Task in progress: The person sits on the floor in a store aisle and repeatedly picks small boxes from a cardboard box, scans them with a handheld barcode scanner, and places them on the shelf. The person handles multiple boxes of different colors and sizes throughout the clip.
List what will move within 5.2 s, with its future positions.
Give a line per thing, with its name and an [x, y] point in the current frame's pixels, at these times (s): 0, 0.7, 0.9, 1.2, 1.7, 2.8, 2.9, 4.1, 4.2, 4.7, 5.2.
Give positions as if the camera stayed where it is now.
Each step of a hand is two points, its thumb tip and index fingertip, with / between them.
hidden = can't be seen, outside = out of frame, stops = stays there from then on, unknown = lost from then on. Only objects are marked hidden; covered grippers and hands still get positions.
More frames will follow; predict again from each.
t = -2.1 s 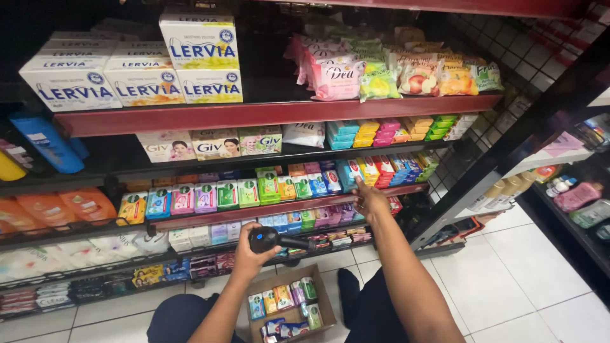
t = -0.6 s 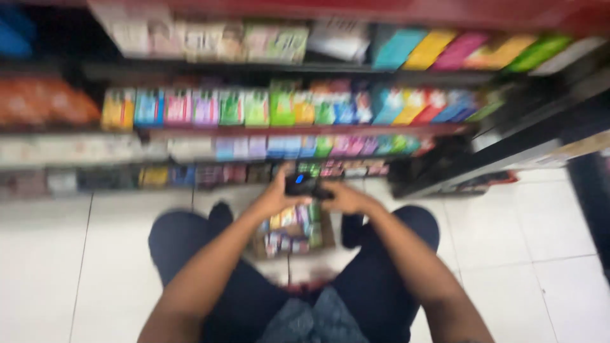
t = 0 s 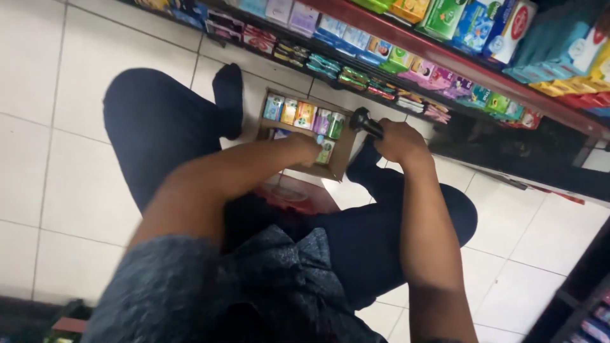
black handheld barcode scanner: [365, 123] [350, 103] [347, 94] [346, 62] [363, 85] [364, 87] [364, 87] [383, 86] [382, 86] [364, 98] [359, 101]
light blue soap box: [307, 160] [306, 149] [306, 146] [321, 138] [327, 94] [322, 64] [324, 62] [339, 72] [342, 78] hidden hidden
left hand: [304, 164]/[308, 156] [311, 142]/[310, 138] [316, 136]/[318, 131] [316, 126]/[325, 121] [326, 90]/[333, 58] [322, 35]/[336, 43] [319, 33]/[336, 40] [348, 85]/[344, 36] [351, 102]/[360, 44] [351, 115]/[367, 62] [351, 126]/[366, 83]
right hand: [378, 143]/[380, 124] [362, 127]/[365, 112] [359, 121]/[360, 106] [347, 101]/[354, 88] [371, 110]/[380, 86] [373, 112]/[379, 89] [373, 113]/[378, 88] [374, 116]/[373, 105] [374, 121]/[371, 107] [363, 129]/[358, 118] [351, 128]/[352, 117]

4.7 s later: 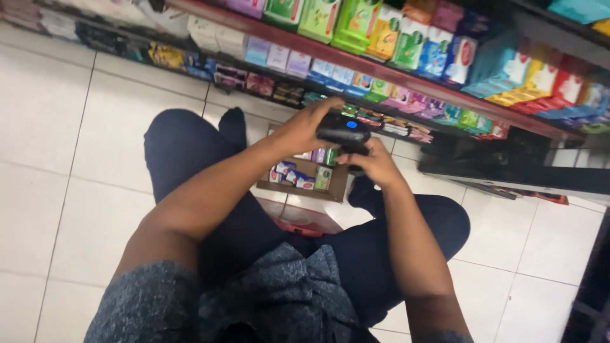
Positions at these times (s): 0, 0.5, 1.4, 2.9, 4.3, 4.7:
black handheld barcode scanner: [344, 131] [340, 135] [317, 118] [312, 134] [314, 132] [318, 125]
light blue soap box: hidden hidden [516, 103] [470, 85] [474, 80] [506, 46]
left hand: [334, 148]/[342, 101] [334, 157]/[344, 119] [312, 128]/[316, 97] [311, 146]/[312, 120] [312, 144]/[313, 117] [315, 136]/[318, 108]
right hand: [346, 159]/[341, 150] [336, 160]/[336, 150] [519, 120]/[518, 114] [459, 76]/[479, 71] [463, 72]/[479, 69] [410, 102]/[423, 99]

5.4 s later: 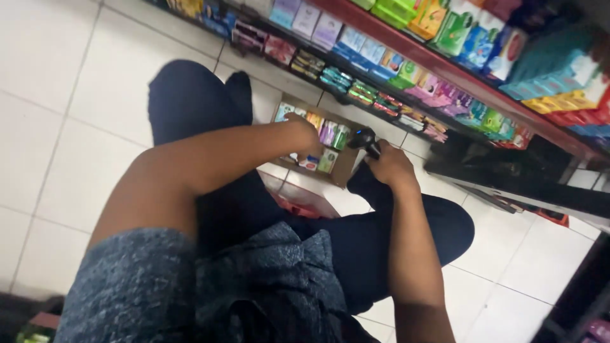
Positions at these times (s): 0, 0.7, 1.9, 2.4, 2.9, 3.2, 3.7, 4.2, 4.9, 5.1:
black handheld barcode scanner: [364, 141] [355, 131] [360, 112] [405, 105] [392, 113] [385, 120] [381, 122] [384, 123] [367, 122] [365, 101]
dark blue and white soap box: [309, 162] [309, 162] [330, 124] [358, 68] [365, 73] [364, 72] [361, 75] [359, 79] [396, 101] [438, 96]
left hand: [301, 162]/[309, 148] [302, 150]/[303, 142] [321, 128]/[323, 124] [342, 87]/[344, 50] [355, 47]/[365, 61] [353, 45]/[368, 59] [351, 50]/[363, 62] [361, 75]/[355, 55] [383, 102]/[376, 108] [373, 87]/[361, 85]
right hand: [366, 159]/[377, 145] [358, 149]/[369, 141] [362, 132]/[374, 121] [397, 128]/[414, 108] [392, 135]/[405, 111] [388, 138]/[396, 116] [387, 140]/[393, 119] [384, 141]/[387, 124] [375, 142]/[385, 110] [400, 127]/[418, 100]

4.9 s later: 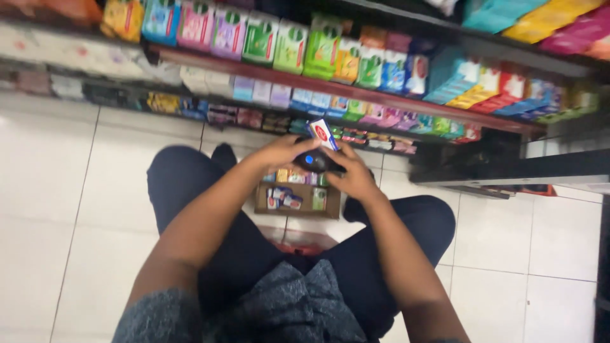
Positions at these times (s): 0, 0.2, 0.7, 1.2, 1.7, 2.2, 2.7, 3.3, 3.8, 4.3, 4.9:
black handheld barcode scanner: [314, 160] [308, 143] [272, 131] [280, 141] [279, 146] [277, 147] [276, 146] [286, 166] [304, 179] [290, 184] [289, 186]
dark blue and white soap box: [323, 135] [351, 122] [404, 91] [404, 89] [403, 87] [401, 85] [402, 82] [413, 75] hidden hidden hidden
left hand: [318, 139]/[321, 146] [308, 130]/[303, 131] [276, 120]/[265, 117] [271, 124]/[271, 129] [273, 128]/[275, 136] [272, 129]/[274, 137] [272, 130]/[270, 139] [285, 147]/[283, 153] [293, 187]/[291, 179] [281, 200]/[279, 198] [280, 201]/[279, 200]
right hand: [327, 175]/[325, 145] [341, 156]/[347, 130] [395, 113]/[394, 103] [384, 107]/[401, 89] [391, 109]/[396, 90] [387, 111]/[400, 85] [386, 112]/[400, 84] [308, 183]/[313, 140] [318, 196]/[320, 185] [302, 196]/[307, 187] [298, 196]/[302, 186]

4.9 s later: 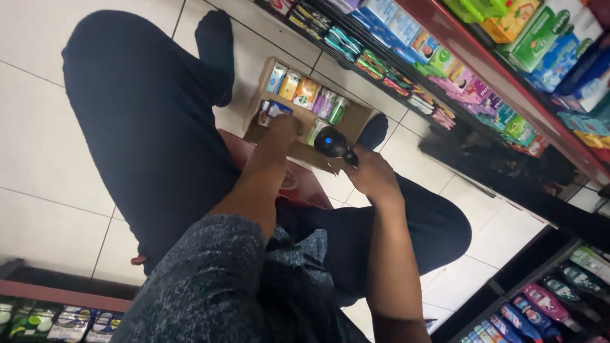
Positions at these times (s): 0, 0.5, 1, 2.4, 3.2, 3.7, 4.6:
black handheld barcode scanner: [335, 145] [349, 121] [428, 91] [383, 136] [383, 137] [396, 147] [354, 143]
dark blue and white soap box: hidden hidden [371, 175] [365, 97] [360, 93] [355, 89] [369, 120]
left hand: [296, 133]/[294, 130] [309, 124]/[307, 122] [347, 178]/[364, 157] [360, 76]/[371, 89] [356, 73]/[365, 84] [349, 69]/[360, 75] [371, 119]/[368, 102]
right hand: [343, 163]/[350, 150] [353, 144]/[362, 133] [408, 110]/[416, 105] [382, 158]/[395, 136] [383, 160]/[396, 136] [393, 165]/[406, 145] [361, 164]/[367, 138]

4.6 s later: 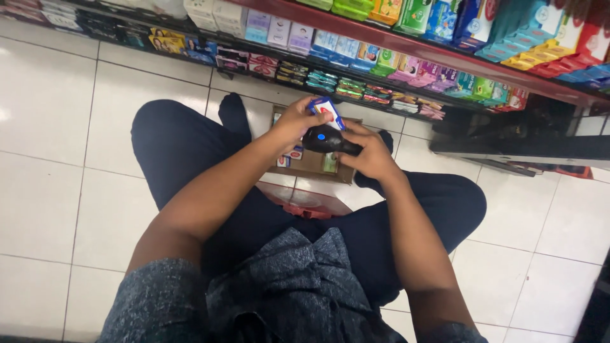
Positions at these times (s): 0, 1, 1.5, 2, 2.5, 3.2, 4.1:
black handheld barcode scanner: [327, 141] [325, 145] [321, 154] [321, 157] stops
dark blue and white soap box: [326, 113] [336, 110] [382, 80] [438, 43] [443, 39] [444, 35] [447, 33]
left hand: [331, 115]/[329, 105] [330, 127]/[328, 120] [326, 135]/[331, 123] [326, 138]/[330, 127] stops
right hand: [339, 158]/[337, 134] [343, 134]/[345, 124] [383, 107]/[383, 103] [436, 73]/[438, 64] [427, 64]/[454, 50] [431, 68]/[452, 40] [429, 57]/[458, 35]

